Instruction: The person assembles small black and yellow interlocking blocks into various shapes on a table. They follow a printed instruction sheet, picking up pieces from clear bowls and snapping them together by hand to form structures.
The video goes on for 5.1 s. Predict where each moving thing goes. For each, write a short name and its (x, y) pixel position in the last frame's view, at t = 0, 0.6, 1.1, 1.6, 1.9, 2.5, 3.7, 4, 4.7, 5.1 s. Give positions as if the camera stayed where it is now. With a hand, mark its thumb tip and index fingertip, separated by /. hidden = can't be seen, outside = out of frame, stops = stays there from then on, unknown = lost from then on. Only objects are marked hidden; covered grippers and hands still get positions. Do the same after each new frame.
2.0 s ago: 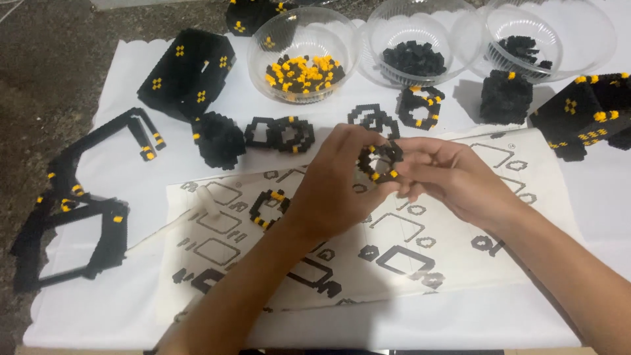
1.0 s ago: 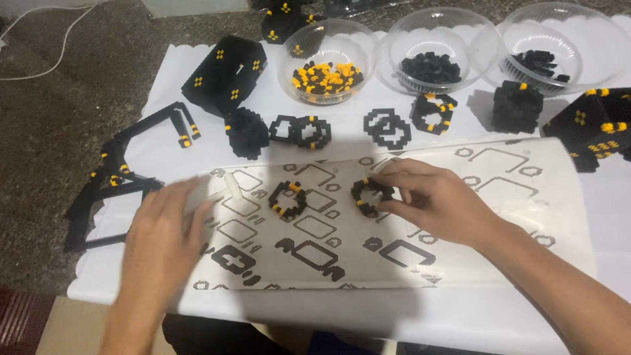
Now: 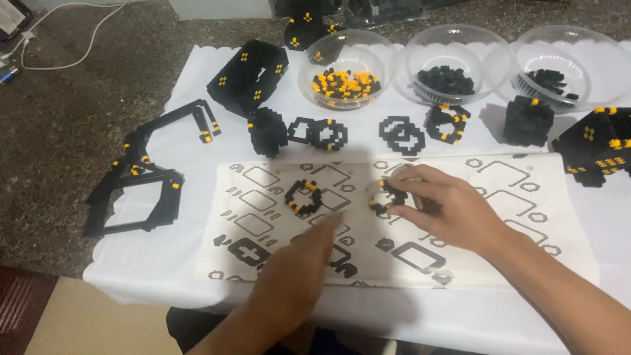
small white plastic hammer: (345, 210) (362, 207) (357, 212) (365, 215) (375, 201) (374, 198) (356, 190) (345, 175) (361, 189) (354, 185)
left hand: (327, 248)/(340, 215) (334, 254)/(350, 210) (322, 264)/(350, 216) (325, 267)/(360, 214) (351, 245)/(368, 200) (340, 245)/(369, 199) (326, 230)/(360, 185) (324, 221)/(339, 176) (320, 235)/(361, 186) (316, 231)/(349, 184)
right hand: (393, 214)/(389, 188) (399, 216)/(388, 198) (403, 214)/(386, 186) (404, 214)/(386, 184) (403, 212)/(383, 192) (402, 211)/(388, 192) (398, 214)/(390, 177) stops

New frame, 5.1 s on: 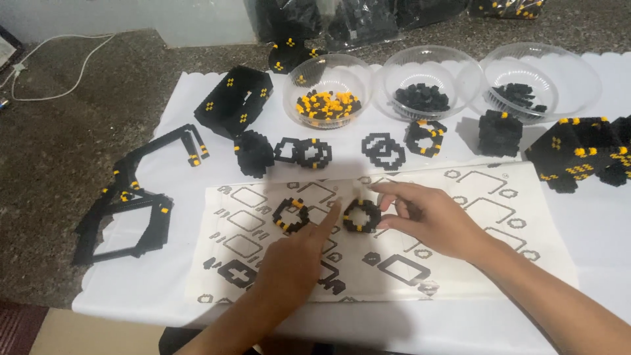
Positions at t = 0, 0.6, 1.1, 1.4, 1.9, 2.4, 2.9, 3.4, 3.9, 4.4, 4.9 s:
small white plastic hammer: (340, 202) (328, 194) (328, 210) (327, 213) (319, 210) (330, 225) (337, 232) (317, 223) (347, 237) (350, 218) (338, 204)
left hand: (305, 249)/(336, 201) (312, 240)/(322, 196) (294, 257)/(325, 209) (299, 261)/(322, 216) (306, 260)/(314, 214) (296, 273)/(322, 225) (300, 281)/(330, 234) (295, 275)/(310, 227) (306, 283)/(343, 241) (313, 265)/(349, 214) (314, 249)/(333, 206)
right hand: (383, 226)/(371, 190) (376, 237)/(365, 224) (376, 233)/(363, 223) (376, 233)/(366, 225) (376, 233)/(365, 224) (376, 233)/(369, 208) (377, 231)/(371, 195) (377, 232)/(372, 195) (376, 233)/(371, 196) (378, 231)/(371, 189) (378, 232)/(371, 189)

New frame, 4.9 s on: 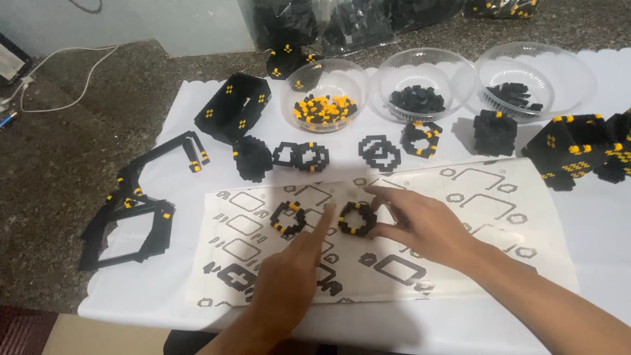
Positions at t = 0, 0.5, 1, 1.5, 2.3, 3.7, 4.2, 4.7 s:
black and yellow block ring: (357, 219) (357, 218) (358, 218) (370, 220) (369, 224) (376, 225) stops
small white plastic hammer: (332, 206) (320, 212) (323, 232) (310, 227) (332, 222) (342, 226) (360, 240) (364, 215)
left hand: (310, 251)/(327, 208) (297, 260)/(317, 215) (293, 280)/(313, 234) (290, 276)/(304, 227) (309, 267)/(329, 224) (308, 284)/(335, 233) (321, 290)/(356, 241) (335, 265)/(358, 215)
right hand: (373, 233)/(365, 191) (372, 233)/(366, 192) (371, 234)/(359, 204) (384, 202)/(372, 202) (382, 214)/(365, 204) (379, 246)/(364, 191) (380, 247)/(364, 189) (378, 245)/(365, 199)

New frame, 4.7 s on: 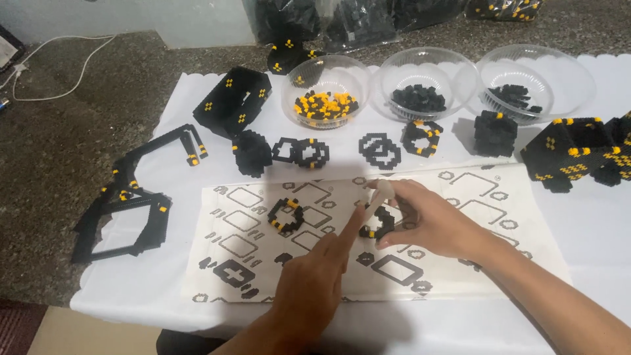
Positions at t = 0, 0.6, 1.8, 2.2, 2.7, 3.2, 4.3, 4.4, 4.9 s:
black and yellow block ring: (376, 223) (375, 223) (374, 222) (378, 217) (400, 162) (390, 177) (386, 174) (385, 174) (394, 160)
small white plastic hammer: (364, 212) (351, 212) (358, 241) (344, 228) (245, 205) (241, 227) stops
left hand: (332, 262)/(357, 213) (320, 268)/(346, 218) (317, 296)/(356, 246) (306, 277)/(340, 227) (205, 255)/(238, 200) (388, 182)/(390, 163) (366, 170)/(378, 149) (366, 168)/(378, 146) (355, 160)/(360, 150)
right hand: (376, 243)/(364, 197) (378, 246)/(365, 193) (378, 244)/(365, 186) (382, 239)/(369, 180) (408, 187)/(418, 120) (396, 200)/(404, 137) (411, 175)/(400, 167) (411, 176)/(400, 162) (422, 167)/(416, 152)

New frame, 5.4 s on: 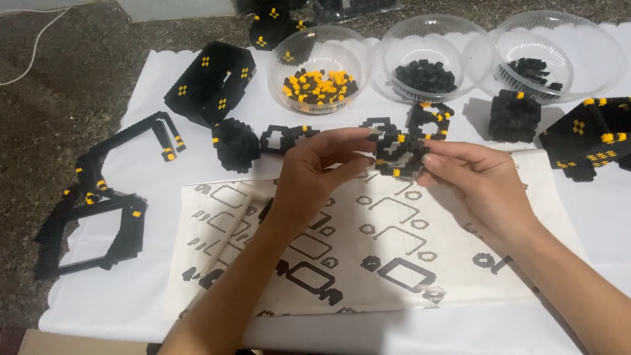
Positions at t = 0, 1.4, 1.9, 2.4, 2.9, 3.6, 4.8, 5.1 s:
left hand: (368, 165)/(370, 134) (368, 172)/(371, 139) (367, 168)/(369, 136) (374, 175)/(378, 138) (361, 162)/(371, 133) (360, 159)/(371, 132) (381, 177)/(393, 135) (379, 176)/(389, 132)
right hand: (430, 163)/(424, 144) (423, 165)/(411, 154) (419, 168)/(411, 158) (417, 169)/(407, 162) (418, 171)/(410, 152) (422, 167)/(415, 144) (409, 183)/(400, 153) (411, 181)/(407, 145)

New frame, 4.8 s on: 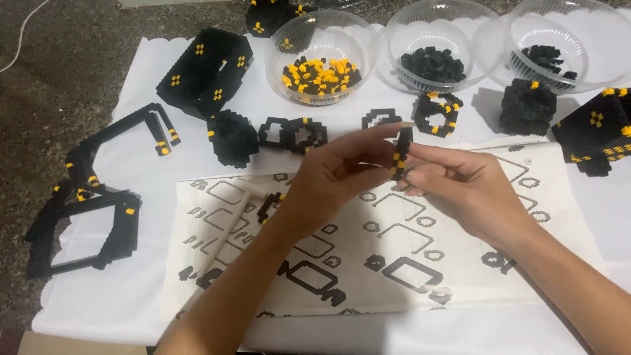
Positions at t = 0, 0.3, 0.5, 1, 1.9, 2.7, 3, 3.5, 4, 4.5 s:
black and yellow block ring: (401, 154) (402, 150) (403, 148) (397, 143) (389, 156) (401, 156) stops
left hand: (388, 173)/(401, 128) (385, 173)/(398, 125) (380, 167)/(389, 125) (373, 162)/(384, 123) (364, 156)/(378, 138) (373, 163)/(384, 131) (376, 166)/(382, 133) (360, 134)/(378, 135) (379, 157)/(385, 137) (369, 153)/(380, 141)
right hand: (416, 178)/(406, 147) (418, 177)/(414, 139) (424, 170)/(422, 133) (424, 170)/(417, 130) (412, 171)/(403, 145) (426, 160)/(419, 142) (426, 158)/(417, 146) (430, 160)/(414, 148) (428, 162)/(415, 147) (429, 157)/(415, 152)

